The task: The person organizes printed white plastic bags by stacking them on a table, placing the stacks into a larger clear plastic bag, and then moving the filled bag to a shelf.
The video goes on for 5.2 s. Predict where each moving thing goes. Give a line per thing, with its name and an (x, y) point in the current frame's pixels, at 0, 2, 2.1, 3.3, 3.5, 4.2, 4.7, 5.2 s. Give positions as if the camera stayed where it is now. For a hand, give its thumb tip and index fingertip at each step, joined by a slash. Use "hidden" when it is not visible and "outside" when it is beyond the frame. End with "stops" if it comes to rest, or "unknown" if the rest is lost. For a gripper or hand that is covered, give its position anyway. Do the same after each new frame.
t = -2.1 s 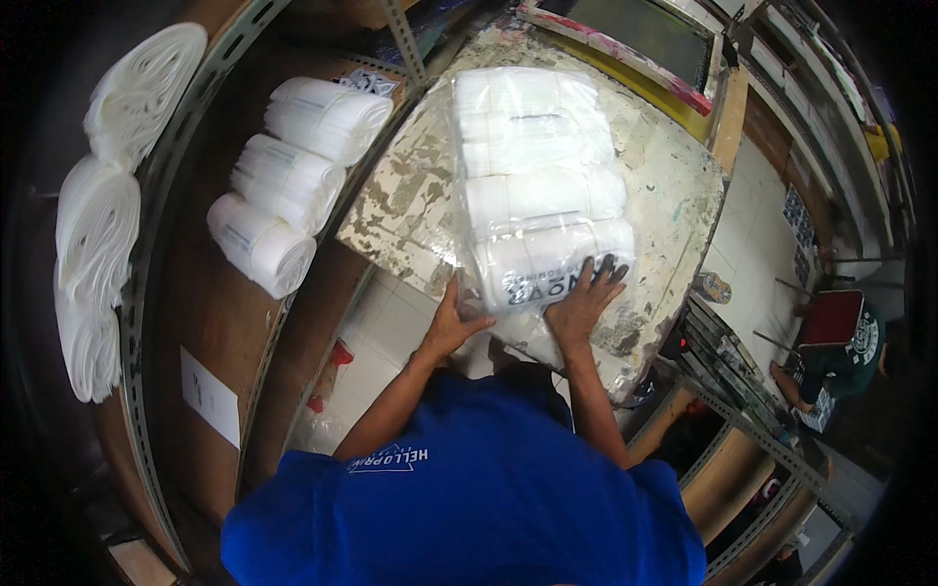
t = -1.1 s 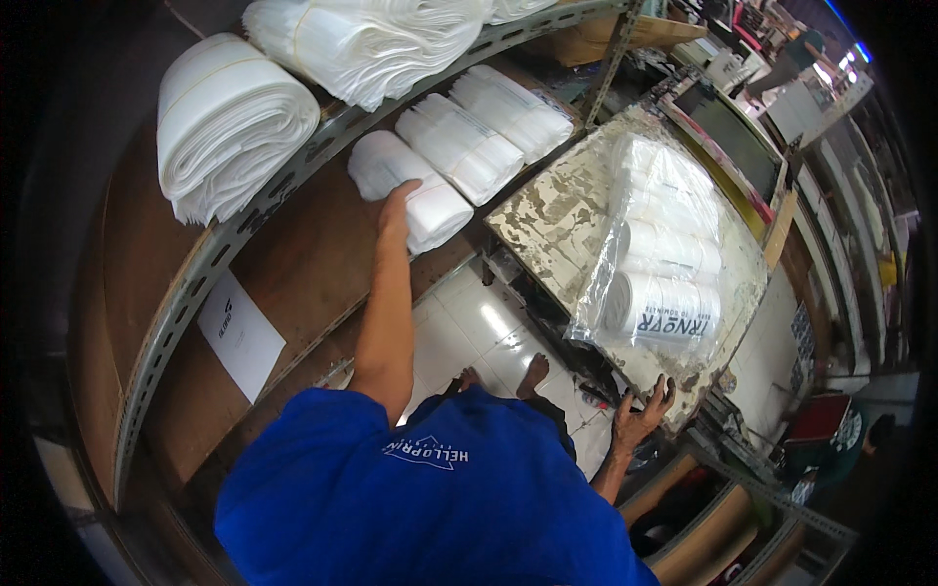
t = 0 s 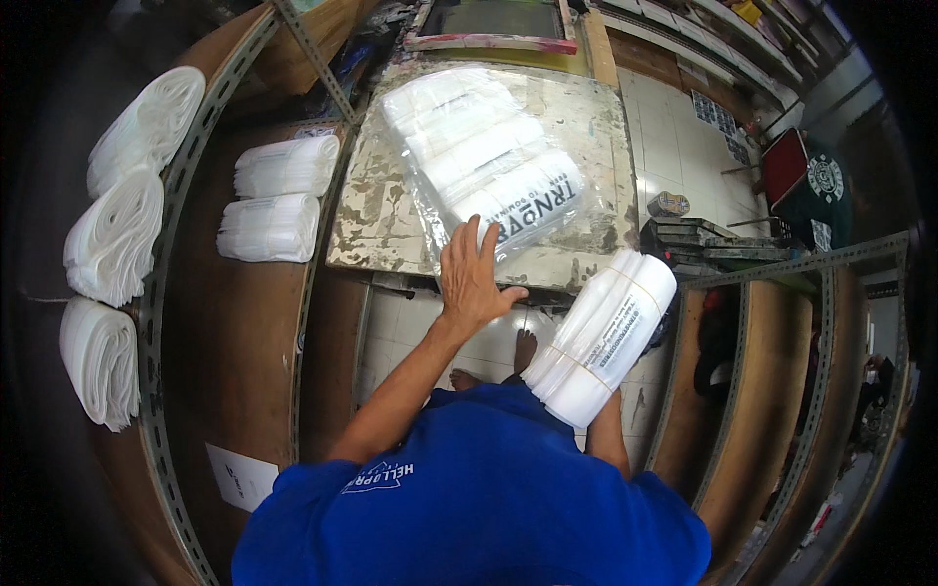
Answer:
clear plastic bag filled with white bundles: (484, 158) (469, 143) (469, 145) (480, 154) stops
rubber-banded roll of white printed bags: (602, 337) (543, 217) (542, 218) (576, 261) (572, 266) hidden hidden hidden
left hand: (520, 273)/(495, 231) (474, 257)/(470, 240) (471, 256)/(465, 238) (456, 280)/(447, 284) (455, 283)/(446, 286) (516, 295)/(496, 281) (508, 291)/(502, 297) (491, 239)/(482, 236)
right hand: (625, 329)/(603, 302) (555, 209)/(554, 208) (556, 209)/(554, 208) (609, 259)/(582, 246) (606, 262)/(580, 252) unknown

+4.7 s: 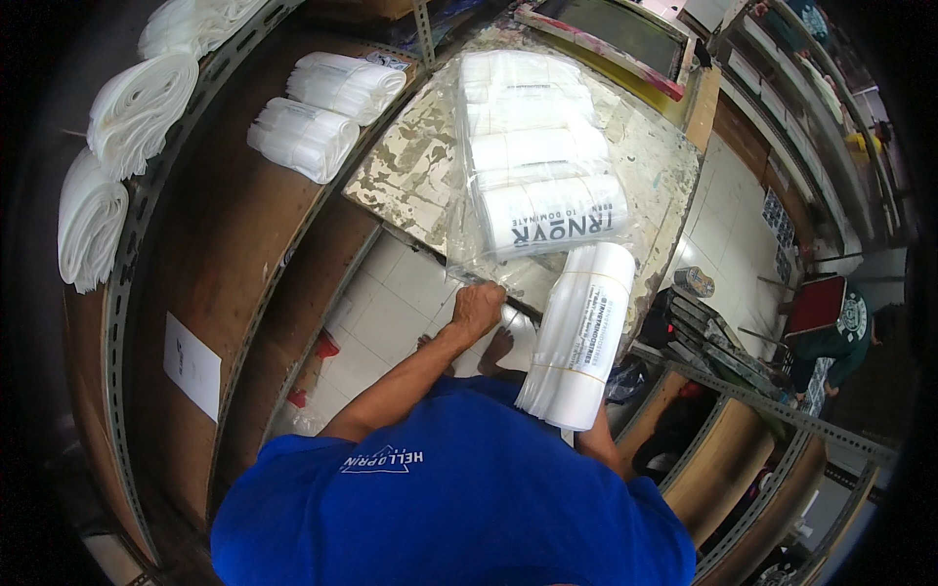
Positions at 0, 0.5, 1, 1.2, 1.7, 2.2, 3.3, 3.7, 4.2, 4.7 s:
clear plastic bag filled with white bundles: (539, 158) (545, 157) (543, 151) (541, 153) (536, 151) (518, 136) (451, 97) (472, 86) (519, 117) (522, 138)
rubber-banded roll of white printed bags: hidden hidden hidden hidden hidden hidden (504, 176) (476, 163) (457, 173) (452, 171)
left hand: (503, 298)/(495, 300) (506, 248)/(499, 241) (518, 241)/(522, 228) (491, 239)/(481, 208) (451, 240)/(445, 232) (454, 230)/(447, 228) (470, 246)/(461, 239) (455, 229)/(443, 229) (415, 257)/(408, 254) (415, 190)/(407, 165)

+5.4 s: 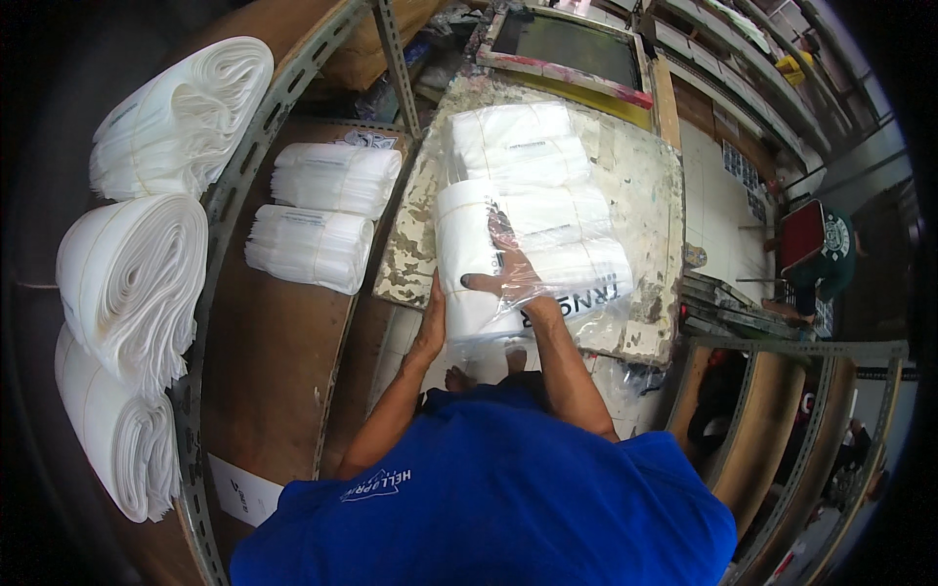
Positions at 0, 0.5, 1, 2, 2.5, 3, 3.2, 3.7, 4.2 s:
clear plastic bag filled with white bundles: (539, 217) (539, 214) (539, 211) (528, 214) (538, 216) (537, 199) (537, 193) (530, 201) (535, 210)
rubber-banded roll of white printed bags: (475, 261) (477, 263) (477, 264) (463, 266) (471, 269) (468, 289) (487, 295) (501, 302) (498, 311)
left hand: (444, 295)/(434, 267) (488, 349)/(434, 286) (484, 347)/(434, 287) (461, 354)/(456, 344) (463, 356)/(462, 352) (468, 344)/(472, 334) (475, 352)/(483, 331) (463, 359)/(493, 338) (468, 338)/(487, 335)
right hand: (467, 282)/(491, 219) (506, 308)/(516, 256) (506, 242)/(515, 212) (472, 258)/(487, 216) (486, 243)/(495, 209) (483, 228)/(479, 203) (501, 226)/(497, 210) (523, 234)/(532, 215) (515, 298)/(545, 251)

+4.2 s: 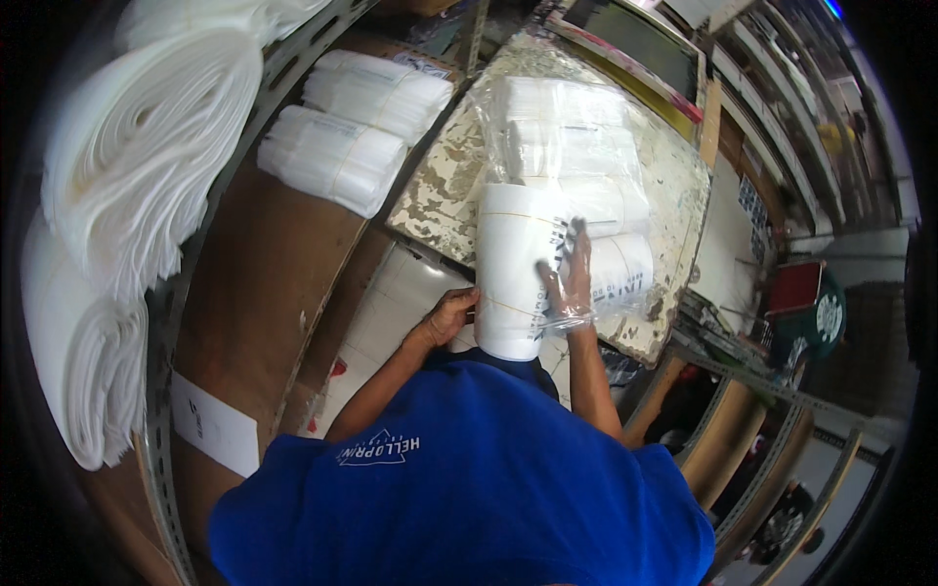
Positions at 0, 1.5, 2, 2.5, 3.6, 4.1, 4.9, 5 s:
clear plastic bag filled with white bundles: (575, 183) (586, 193) (585, 195) (582, 201) (576, 214) (566, 200) (583, 216) (585, 216)
rubber-banded roll of white printed bags: (519, 271) (543, 288) (540, 288) (558, 327) (639, 391) (695, 264) (707, 251) (707, 251)
left hand: (476, 291)/(493, 293) (498, 302)/(502, 284) (502, 323)/(500, 292) (491, 284)/(489, 266) (512, 325)/(505, 298) (508, 317)/(498, 311) (465, 313)/(477, 318) (462, 312)/(472, 316)
right hand: (541, 262)/(579, 225) (513, 353)/(579, 337) (511, 348)/(571, 332) (547, 387)/(590, 362) (631, 443)/(627, 413) (690, 306)/(687, 289) (660, 292)/(667, 277) (659, 286)/(663, 275)

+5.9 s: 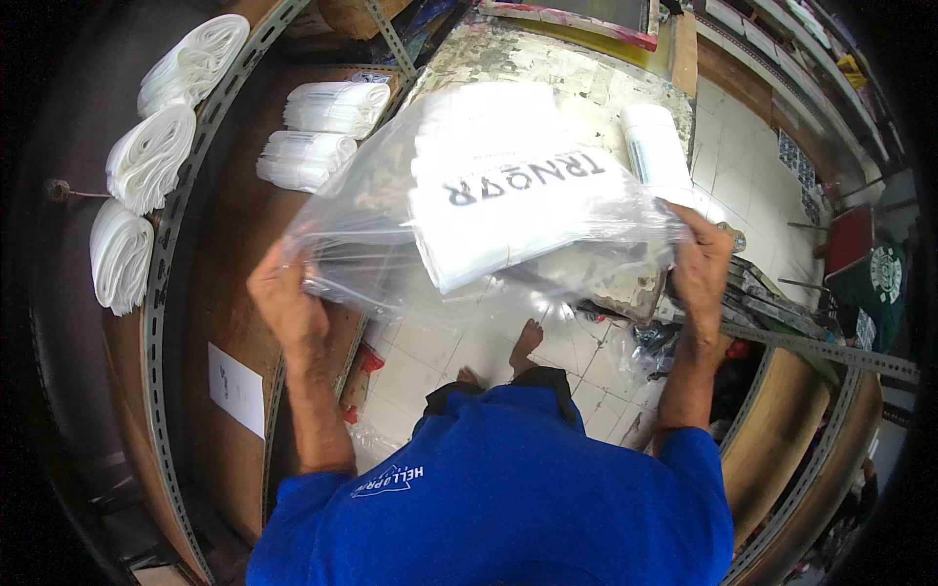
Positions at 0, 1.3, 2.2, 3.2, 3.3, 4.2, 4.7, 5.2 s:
clear plastic bag filled with white bundles: (495, 193) (495, 365) (507, 337) (510, 349) (511, 349) (496, 448) (535, 314) (491, 35)
left hand: (300, 243)/(304, 225) (418, 342)/(424, 341) (456, 307)/(460, 309) (445, 321)/(448, 319) (444, 321)/(448, 318) (390, 392)/(397, 388) (171, 94)/(204, 70) (254, 18)/(267, 1)
right hand: (675, 225)/(663, 202) (596, 393)/(595, 383) (584, 358)/(584, 353) (571, 363)/(571, 359) (570, 364)/(569, 360) (600, 479)/(602, 475) (893, 245)/(884, 233) outside

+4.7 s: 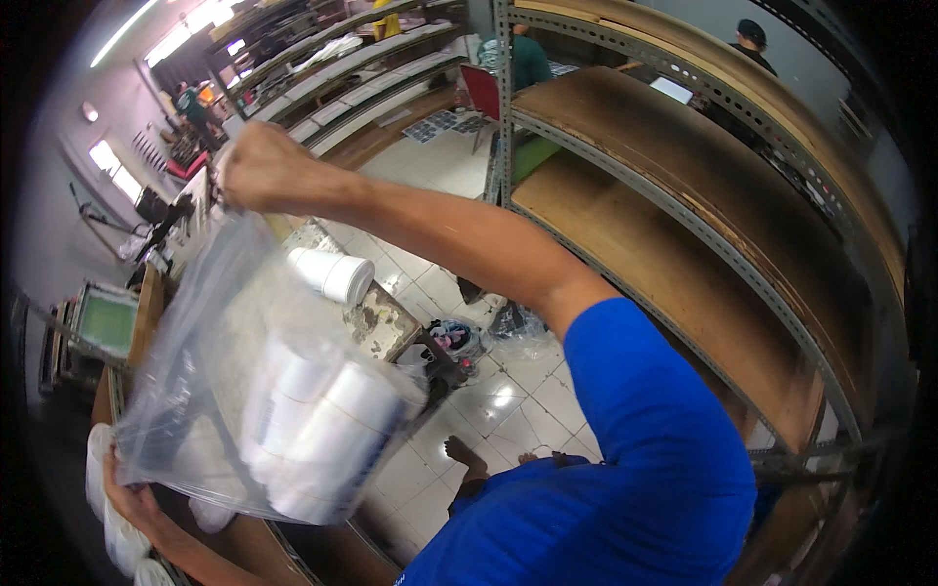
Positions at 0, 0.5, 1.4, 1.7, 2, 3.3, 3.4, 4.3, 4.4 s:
clear plastic bag filled with white bundles: (278, 396) (193, 335) (249, 359) (255, 370) (264, 365) hidden hidden hidden hidden
left hand: (108, 454)/(113, 437) (112, 422)/(110, 409) (232, 469)/(232, 462) (262, 468)/(260, 462) (281, 434)/(288, 420) (496, 440)/(489, 446) (531, 446)/(521, 453) (695, 400)/(682, 401) (704, 401)/(692, 399)
right hand: (237, 188)/(239, 191) (196, 223)/(194, 226) (339, 332)/(336, 329) (347, 328)/(342, 325) (361, 342)/(355, 330) (630, 563)/(632, 563) (629, 571)/(631, 570) (730, 541)/(728, 540) (732, 533)/(730, 532)

